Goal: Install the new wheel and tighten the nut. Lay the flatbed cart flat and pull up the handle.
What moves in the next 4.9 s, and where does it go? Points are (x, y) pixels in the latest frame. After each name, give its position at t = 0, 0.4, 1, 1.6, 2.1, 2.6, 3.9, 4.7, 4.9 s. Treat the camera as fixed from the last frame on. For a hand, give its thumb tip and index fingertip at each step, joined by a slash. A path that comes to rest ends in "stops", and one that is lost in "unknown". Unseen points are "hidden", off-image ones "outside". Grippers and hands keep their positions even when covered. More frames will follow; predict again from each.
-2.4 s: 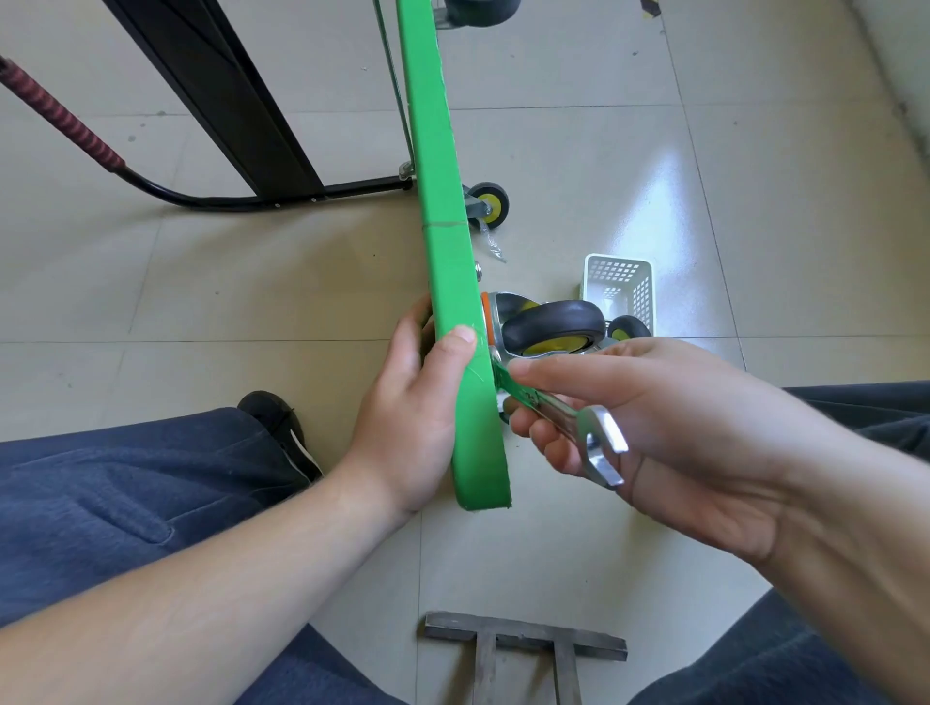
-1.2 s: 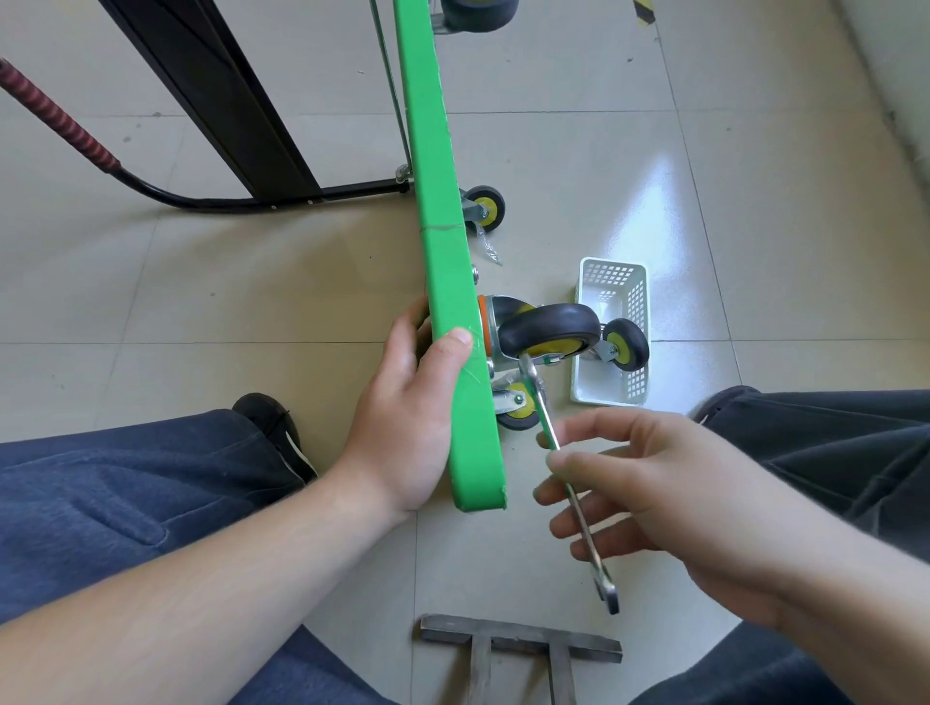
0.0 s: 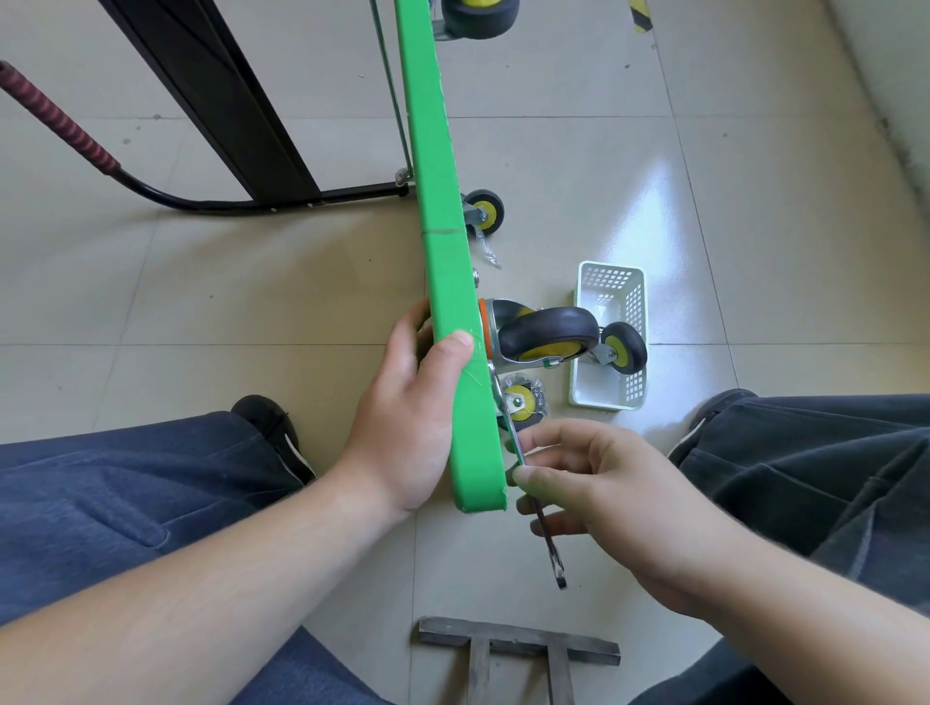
green flatbed cart: (448, 253) (446, 253) (450, 253) (448, 252) (448, 255) (448, 257) (439, 273) (451, 258) (452, 266)
silver open-end wrench: (526, 474) (526, 483) (536, 485) (573, 494) (665, 423) (643, 408) (612, 395) stops
left hand: (470, 339)/(469, 314) (470, 338)/(469, 312) (468, 340)/(467, 312) (472, 338)/(469, 308) (472, 337)/(467, 303) (471, 339)/(466, 309) (468, 341)/(468, 315) (470, 338)/(461, 301) (465, 337)/(438, 288)
right hand: (520, 478)/(509, 463) (514, 466)/(509, 455) (519, 455)/(516, 475) (560, 474)/(554, 495) (646, 409)/(642, 430) (636, 404)/(633, 406) (627, 407)/(637, 413) (607, 330)/(600, 336) (618, 264)/(614, 263)

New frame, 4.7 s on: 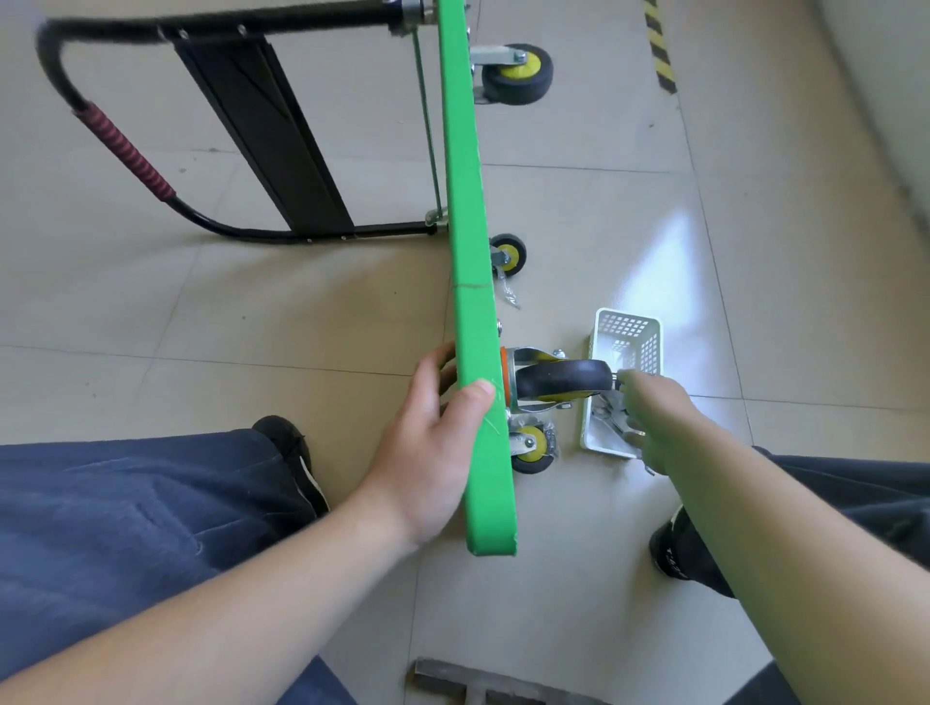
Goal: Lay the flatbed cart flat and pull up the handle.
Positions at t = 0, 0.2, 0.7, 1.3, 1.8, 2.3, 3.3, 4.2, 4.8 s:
green flatbed cart: (474, 298) (475, 308) (497, 302) stops
left hand: (491, 386)/(484, 348) (487, 386)/(463, 334) (387, 307)/(357, 257) (274, 203)/(244, 171) (232, 61)/(207, 39) outside unknown
right hand: (622, 379)/(615, 384) (635, 319)/(631, 316) (526, 191)/(544, 152) (349, 108)/(380, 68) (298, 19)/(325, 4) outside unknown

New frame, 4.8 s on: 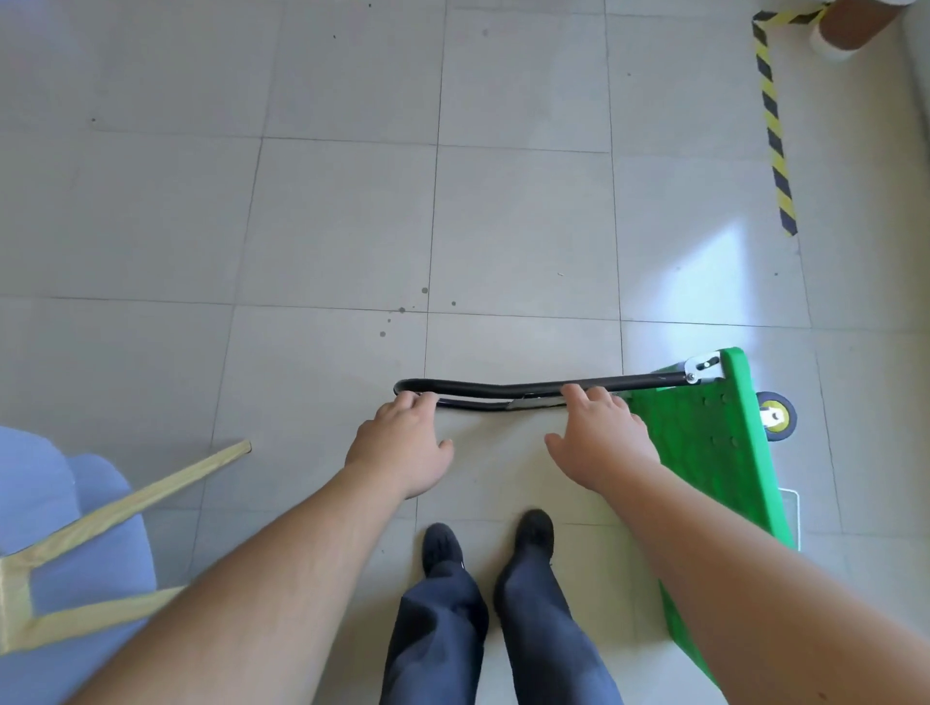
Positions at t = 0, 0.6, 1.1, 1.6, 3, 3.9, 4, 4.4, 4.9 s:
green flatbed cart: (712, 494) (712, 494) (707, 471) (716, 479) (653, 517) (641, 489) (641, 483) (646, 477) (647, 472)
left hand: (445, 434)/(434, 399) (457, 396)/(450, 364) (433, 391)/(433, 380) (428, 371)/(432, 369) (540, 293)/(521, 274) (588, 254)/(578, 243) (616, 248)/(607, 239) (722, 236)/(716, 225) (792, 220)/(786, 209)
right hand: (553, 427)/(567, 397) (540, 402)/(537, 375) (545, 390)/(534, 391) (570, 378)/(560, 383) (666, 345)/(690, 344) (768, 289)/(775, 290) (787, 284)/(787, 282) (887, 234)/(888, 239) outside

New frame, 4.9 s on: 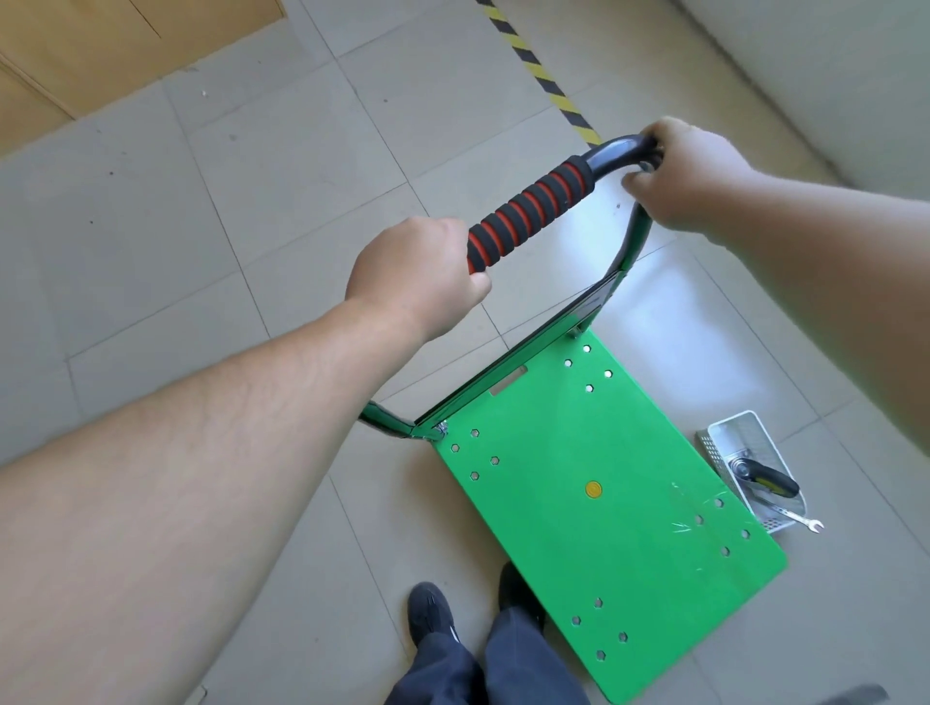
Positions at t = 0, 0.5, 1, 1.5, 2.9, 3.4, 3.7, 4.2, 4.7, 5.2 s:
green flatbed cart: (594, 490) (655, 504) (686, 520) (688, 556) (566, 457) (553, 435) (587, 497) (662, 630) (665, 634) (639, 583)
left hand: (467, 263)/(448, 258) (459, 282)/(444, 244) (446, 276)/(458, 251) (452, 264)/(460, 247) (377, 160)/(430, 101) (359, 147)/(423, 77) (402, 218)/(471, 139) (480, 350)/(551, 261) (462, 329)/(527, 249) (434, 275)/(489, 213)
right hand: (641, 169)/(643, 150) (658, 275)/(681, 202) (726, 359)/(766, 297) (858, 537)/outside (624, 497)/(717, 477) (623, 473)/(714, 454) (647, 519)/(739, 497) (727, 627)/(833, 607) (786, 697)/(897, 675) outside/(909, 699)

